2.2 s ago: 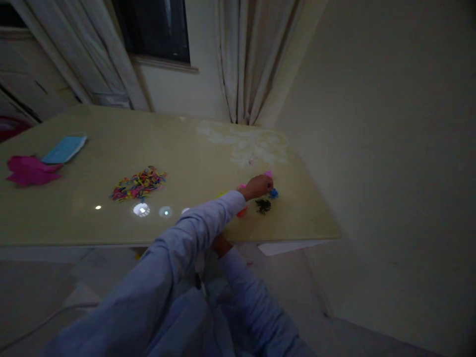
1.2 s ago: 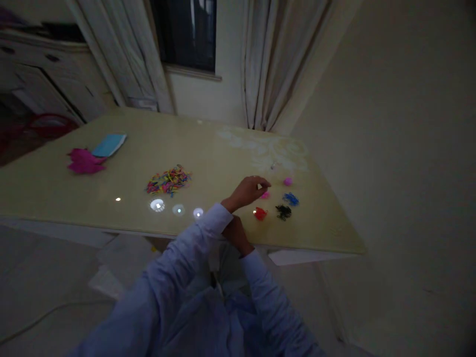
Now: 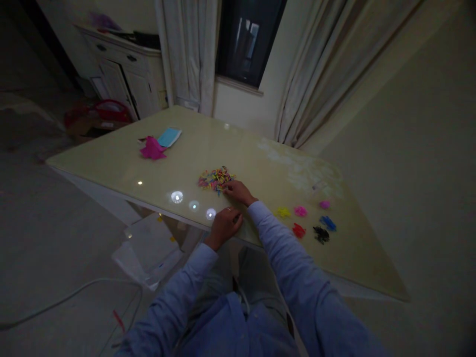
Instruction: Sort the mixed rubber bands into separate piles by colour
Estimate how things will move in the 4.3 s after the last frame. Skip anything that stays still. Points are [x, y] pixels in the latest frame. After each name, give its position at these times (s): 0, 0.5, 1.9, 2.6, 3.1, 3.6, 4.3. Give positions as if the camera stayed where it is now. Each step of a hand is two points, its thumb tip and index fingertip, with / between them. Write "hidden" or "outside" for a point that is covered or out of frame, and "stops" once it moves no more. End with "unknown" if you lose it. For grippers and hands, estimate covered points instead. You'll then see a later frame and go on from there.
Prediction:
blue rubber band: hidden hidden hidden [234, 181] [292, 203] [330, 219] [332, 222]
right hand: [224, 191]/[221, 188] [223, 189]/[222, 189] [215, 189]/[212, 187] [233, 180]/[233, 185] [297, 207]/[289, 206] [332, 220]/[326, 220] [334, 221]/[331, 221]

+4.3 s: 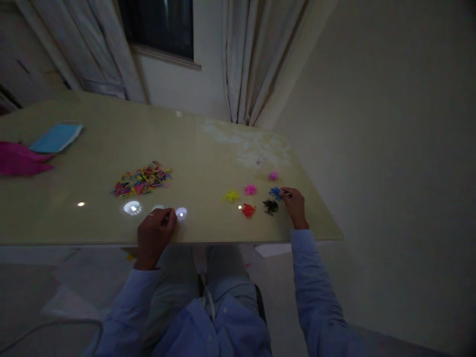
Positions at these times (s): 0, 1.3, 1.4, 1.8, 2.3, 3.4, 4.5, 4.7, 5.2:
left hand: [174, 213]/[173, 213] [131, 192]/[138, 192] [131, 192]/[138, 193] [131, 189]/[136, 189] [133, 184]/[132, 189] [223, 194]/[222, 198] [195, 204]/[200, 202] [189, 211]/[193, 210] [189, 211]/[193, 210]
right hand: [280, 190]/[279, 190] [214, 220]/[212, 219] [214, 220]/[212, 219] [214, 220]/[212, 220] [214, 221]/[212, 220] [216, 222]/[211, 223] [214, 217]/[211, 217] [199, 207]/[196, 204] [170, 180]/[165, 173]

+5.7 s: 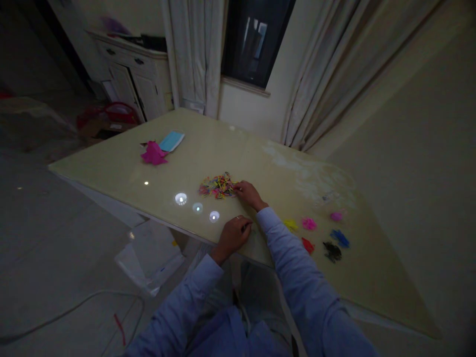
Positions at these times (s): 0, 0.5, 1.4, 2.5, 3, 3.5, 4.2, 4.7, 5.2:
yellow rubber band: hidden hidden hidden [281, 206] [297, 218] [290, 224] hidden hidden hidden
left hand: [250, 225]/[253, 225] [250, 224]/[253, 224] [249, 224]/[252, 224] [248, 224]/[250, 225] [248, 223]/[249, 223] [247, 223]/[249, 223] [215, 195]/[213, 196] stops
right hand: [235, 191]/[231, 190] [231, 193]/[229, 191] [232, 190]/[230, 189] [282, 213]/[276, 216] [297, 219]/[295, 220] [293, 224]/[289, 222] [267, 239]/[263, 238] stops

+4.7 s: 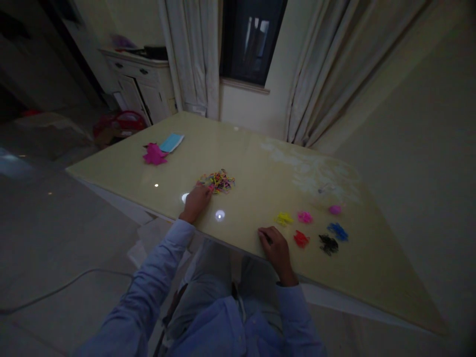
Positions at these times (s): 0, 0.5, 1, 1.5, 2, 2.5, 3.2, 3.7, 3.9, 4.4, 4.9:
red rubber band: hidden hidden hidden hidden hidden hidden [279, 210] [315, 226] [306, 235] hidden hidden
right hand: [261, 232]/[257, 231] [260, 232]/[257, 232] [261, 232]/[257, 232] [261, 232]/[257, 231] [261, 232]/[257, 231] [262, 232]/[257, 231] [261, 233]/[257, 233] [258, 237]/[255, 232] [255, 245]/[251, 236] [258, 250]/[253, 245] [259, 223]/[256, 221]

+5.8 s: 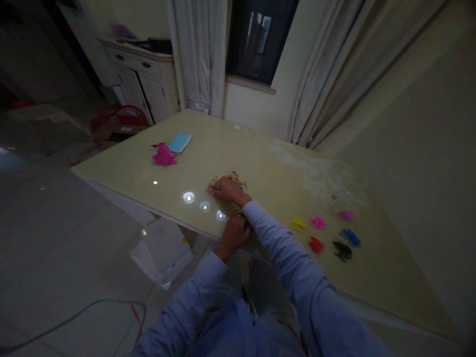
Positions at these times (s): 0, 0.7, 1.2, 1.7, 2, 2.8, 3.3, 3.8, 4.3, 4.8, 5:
red rubber band: hidden hidden hidden [229, 184] [264, 199] [315, 232] [324, 240] hidden hidden hidden hidden
left hand: [248, 225]/[250, 225] [250, 224]/[250, 226] [250, 224]/[250, 226] [250, 223]/[252, 225] [250, 223]/[250, 225] [251, 222]/[249, 222] [251, 222]/[249, 222] [251, 221]/[248, 221] [232, 204]/[230, 201] [209, 190]/[205, 188] [205, 189]/[205, 189]
right hand: [212, 191]/[213, 190] [216, 190]/[215, 191] [217, 188]/[217, 190] [225, 183]/[227, 187] [267, 202]/[263, 205] [316, 236]/[314, 232] [330, 242]/[322, 237] [332, 246]/[325, 240] [270, 243]/[264, 237] [274, 237]/[268, 233] [274, 236]/[270, 232]

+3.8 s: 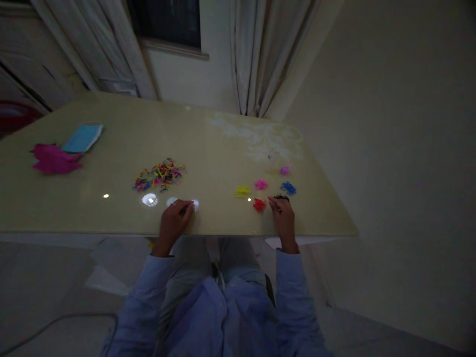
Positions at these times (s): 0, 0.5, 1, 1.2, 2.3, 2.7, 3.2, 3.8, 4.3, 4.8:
blue rubber band: hidden hidden hidden hidden [170, 194] [214, 186] [282, 183] hidden hidden hidden
left hand: [192, 205]/[193, 205] [164, 195]/[165, 191] [139, 187]/[136, 185] [134, 187]/[137, 187] [162, 199]/[171, 202] [212, 190]/[214, 192] [280, 183]/[279, 184] [283, 180]/[284, 183] [213, 199]/[225, 198] [193, 208]/[204, 205]
right hand: [270, 201]/[266, 198] [213, 220]/[208, 215] [217, 212]/[214, 210] [218, 211]/[216, 209] [218, 210]/[215, 209] [218, 212]/[214, 212] [216, 219]/[212, 219] [211, 225]/[207, 219] [216, 208]/[212, 206] [183, 171]/[178, 167]

